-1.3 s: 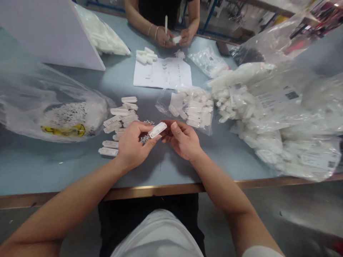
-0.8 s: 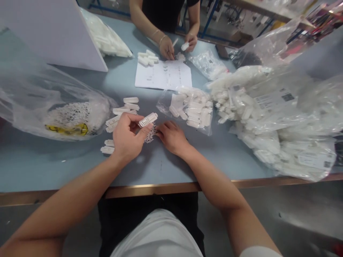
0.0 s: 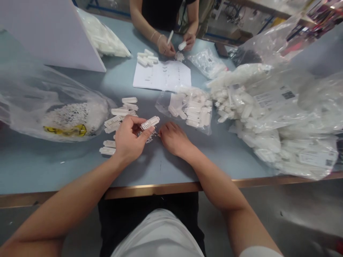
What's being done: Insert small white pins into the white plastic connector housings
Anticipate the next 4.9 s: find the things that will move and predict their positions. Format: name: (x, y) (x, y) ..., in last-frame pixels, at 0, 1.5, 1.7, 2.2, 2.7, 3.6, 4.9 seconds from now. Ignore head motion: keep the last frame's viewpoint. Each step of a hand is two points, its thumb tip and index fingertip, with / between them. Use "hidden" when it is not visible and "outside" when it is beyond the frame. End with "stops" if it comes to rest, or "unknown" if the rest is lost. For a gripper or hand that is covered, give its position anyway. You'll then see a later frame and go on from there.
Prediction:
white plastic connector housing: (151, 123) (157, 131) (158, 131) (161, 134) (146, 120) (159, 133) (159, 137)
left hand: (153, 127)/(143, 123) (159, 135)/(153, 131) (160, 135)/(153, 131) (160, 139)/(157, 134) (148, 124)/(140, 120) (161, 135)/(157, 129) (159, 138)/(159, 135)
right hand: (161, 133)/(161, 134) (169, 129)/(162, 131) (169, 130)/(162, 132) (163, 137)/(166, 126) (157, 135)/(157, 136) (168, 130)/(162, 132) (163, 135)/(161, 135)

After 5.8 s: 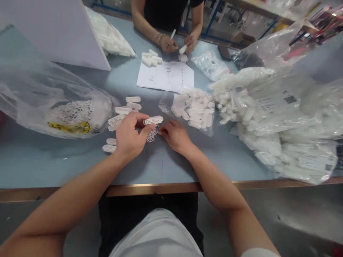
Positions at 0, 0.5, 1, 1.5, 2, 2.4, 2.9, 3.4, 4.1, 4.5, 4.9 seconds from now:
white plastic connector housing: (153, 121) (159, 126) (163, 133) (164, 134) (163, 136) (163, 137) (167, 136) (159, 126) (155, 123) (163, 132) (163, 134)
left hand: (154, 123)/(147, 119) (159, 128)/(153, 124) (164, 135)/(159, 131) (165, 137)/(160, 132) (163, 137)/(162, 135) (164, 138)/(162, 135) (163, 138)/(164, 138) (158, 129)/(154, 125) (156, 125)/(150, 121) (163, 135)/(159, 129) (161, 137)/(160, 130)
right hand: (161, 130)/(161, 132) (173, 128)/(172, 126) (171, 131)/(168, 132) (173, 129)/(171, 127) (167, 134)/(165, 134) (168, 135)/(165, 136) (164, 138)/(164, 130) (168, 125)/(167, 121) (168, 128)/(167, 128) (173, 130)/(168, 131) (167, 133)/(162, 135)

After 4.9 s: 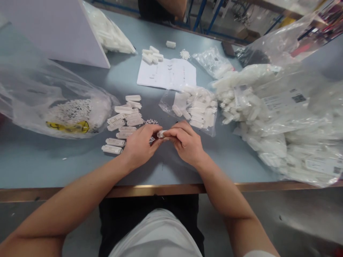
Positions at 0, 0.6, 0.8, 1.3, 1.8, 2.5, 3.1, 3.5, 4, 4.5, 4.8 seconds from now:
white plastic connector housing: (163, 134) (164, 135) (163, 136) (164, 138) (166, 142) (168, 138) (164, 136) (166, 136) (165, 142) stops
black pen-like tool: hidden hidden hidden hidden hidden hidden hidden (180, 128) (185, 125) (181, 134) (178, 135)
left hand: (162, 137)/(160, 130) (161, 138)/(161, 131) (163, 139)/(162, 133) (165, 142)/(165, 136) (165, 146)/(167, 142) (161, 139)/(163, 135) (164, 137)/(164, 132) (164, 138)/(164, 133) (163, 144)/(162, 140) stops
right hand: (168, 134)/(162, 136) (169, 135)/(161, 140) (168, 135)/(162, 138) (168, 138)/(163, 141) (164, 143)/(164, 134) (161, 139)/(162, 130) (168, 132)/(167, 123) (183, 136)/(188, 135) (181, 131)/(182, 126) (170, 136)/(170, 135) (168, 137)/(168, 138)

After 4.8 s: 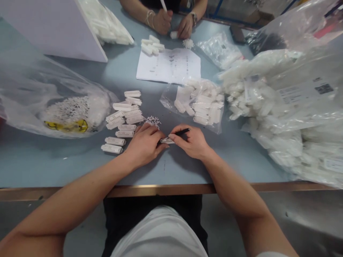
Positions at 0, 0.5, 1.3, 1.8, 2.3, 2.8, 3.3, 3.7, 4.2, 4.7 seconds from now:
black pen-like tool: (180, 133) (177, 134) (177, 133) (174, 134) (179, 132) (173, 136) (177, 134) (172, 137) (176, 133) (171, 137)
right hand: (170, 135)/(170, 137) (167, 136)/(168, 138) (167, 136)/(167, 138) (166, 137)/(166, 140) (169, 135)/(169, 137) (166, 138)/(166, 140) (167, 137)/(167, 138) (165, 139)/(166, 141) (166, 136)/(166, 138) (164, 139)/(165, 141)

